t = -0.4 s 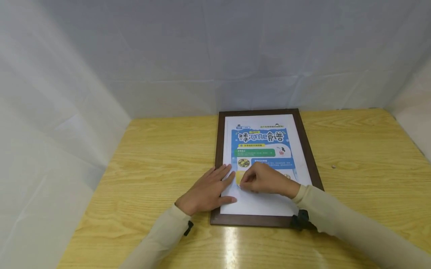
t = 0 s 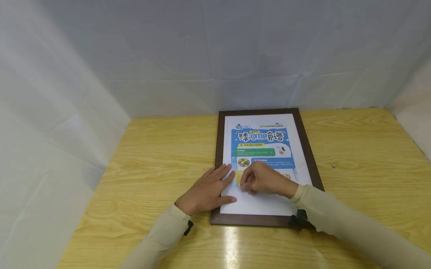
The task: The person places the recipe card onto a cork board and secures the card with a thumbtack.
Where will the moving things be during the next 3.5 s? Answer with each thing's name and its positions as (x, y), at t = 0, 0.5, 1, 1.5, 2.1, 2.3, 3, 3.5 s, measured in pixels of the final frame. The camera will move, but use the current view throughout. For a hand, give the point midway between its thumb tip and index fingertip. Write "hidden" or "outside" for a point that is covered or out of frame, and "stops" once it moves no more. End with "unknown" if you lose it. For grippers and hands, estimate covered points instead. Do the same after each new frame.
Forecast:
right hand: (236, 187) (234, 188) (236, 186) (236, 186) (237, 187) (237, 187) (237, 187) (253, 174)

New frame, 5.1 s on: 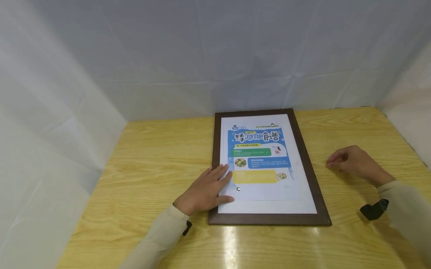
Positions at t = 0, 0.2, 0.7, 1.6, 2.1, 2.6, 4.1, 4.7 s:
silver thumbtack: (328, 165) (328, 165) (322, 161) (298, 168) (291, 171) (285, 177) (281, 187) (282, 188)
right hand: (317, 163) (317, 164) (312, 160) (290, 168) (283, 172) (277, 176) (273, 185) (274, 184)

